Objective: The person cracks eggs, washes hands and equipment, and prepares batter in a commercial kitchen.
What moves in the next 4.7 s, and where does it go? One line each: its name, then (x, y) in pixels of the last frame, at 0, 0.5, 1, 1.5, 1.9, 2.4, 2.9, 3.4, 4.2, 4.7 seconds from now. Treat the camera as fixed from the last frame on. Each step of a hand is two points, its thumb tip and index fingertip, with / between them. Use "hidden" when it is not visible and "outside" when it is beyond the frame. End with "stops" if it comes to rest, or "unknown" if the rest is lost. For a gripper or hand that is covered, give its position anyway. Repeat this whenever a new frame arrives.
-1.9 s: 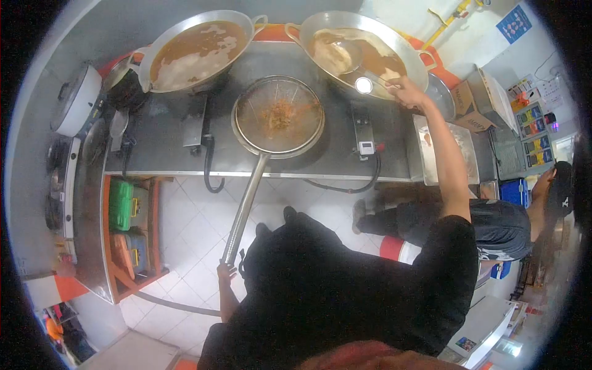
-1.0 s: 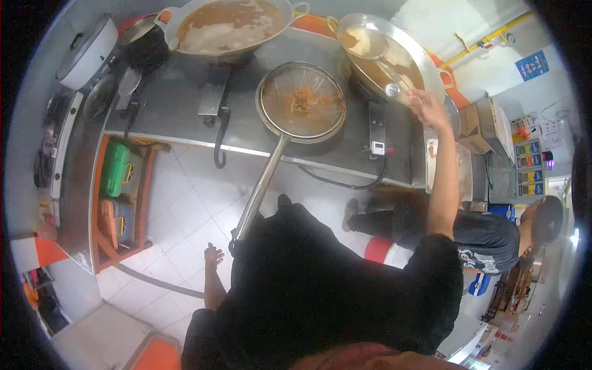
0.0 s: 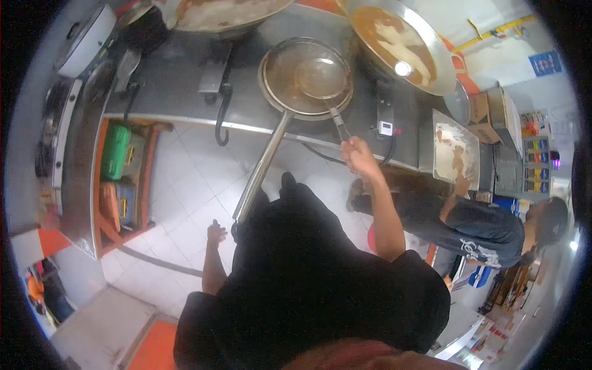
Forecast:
small long-handled mesh skimmer: (325, 85) (422, 25) (434, 50) (399, 43) (393, 37) (390, 35) (322, 79) (332, 90) (455, 67) (417, 56)
left hand: (214, 218)/(220, 225) (212, 213)/(217, 219) (220, 230)/(225, 236) (222, 232)/(226, 237) (220, 227)/(225, 233) (218, 227)/(224, 232) (217, 228)/(223, 234) (217, 224)/(222, 230) (222, 220)/(223, 221) (230, 225)/(228, 226)
right hand: (345, 143)/(349, 145) (442, 80)/(441, 75) (445, 82)/(445, 82) (426, 72)/(422, 66) (427, 73)/(422, 68) (427, 74)/(423, 70) (359, 142)/(361, 140) (350, 145)/(353, 150) (460, 94)/(460, 90) (442, 94)/(439, 87)

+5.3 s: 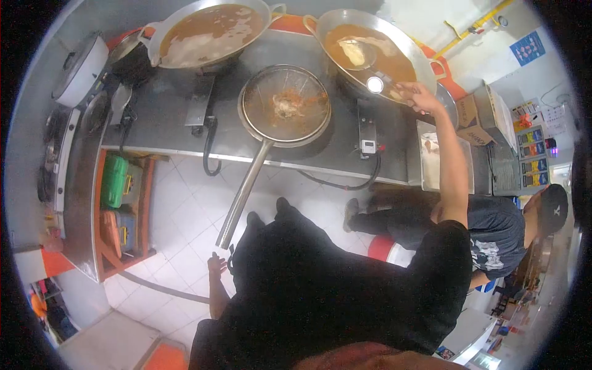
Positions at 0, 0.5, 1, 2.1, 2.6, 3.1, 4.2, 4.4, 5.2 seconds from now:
small long-handled mesh skimmer: (361, 58) (353, 50) (307, 111) (334, 58) (426, 67) (385, 68) (421, 65) (423, 76) (364, 59)
right hand: (402, 93)/(398, 85) (402, 92)/(399, 86) (337, 173)/(339, 170) (369, 137)/(372, 137) (437, 94)/(436, 90) (407, 92)/(405, 92) (439, 98)/(439, 92) (437, 105)/(434, 99) (404, 90)/(399, 82)

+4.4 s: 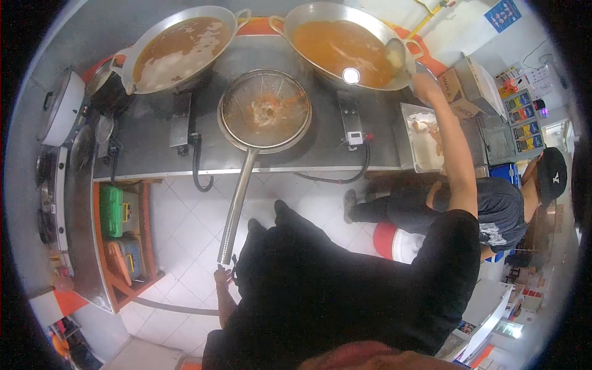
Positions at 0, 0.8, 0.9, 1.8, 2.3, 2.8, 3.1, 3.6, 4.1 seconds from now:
small long-handled mesh skimmer: (399, 58) (335, 52) (332, 52) (259, 115) (196, 161) hidden hidden hidden hidden
left hand: (218, 263)/(224, 267) (217, 267)/(224, 271) (216, 266)/(223, 270) (216, 282)/(224, 283) (225, 312)/(234, 311) (169, 309)/(177, 308) (187, 335)/(194, 332) (175, 355)/(180, 353) (136, 366)/(140, 364)
right hand: (418, 86)/(413, 80) (381, 77)/(375, 69) (382, 77)/(376, 70) (303, 165)/(306, 160) (200, 182)/(209, 169) (122, 265)/(124, 256) (114, 295)/(112, 289) (116, 332)/(116, 328) (55, 286)/(57, 285)

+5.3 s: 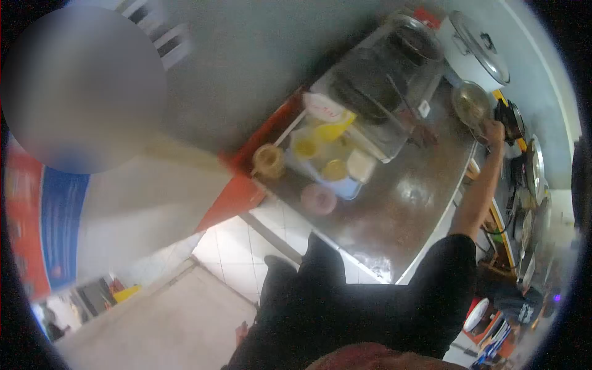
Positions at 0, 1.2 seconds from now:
small steel mixing bowl with utensil: (471, 105) (118, 233)
left hand: (241, 321)/(245, 322) (170, 303)/(175, 307)
right hand: (476, 113)/(481, 109) (117, 223)/(120, 219)

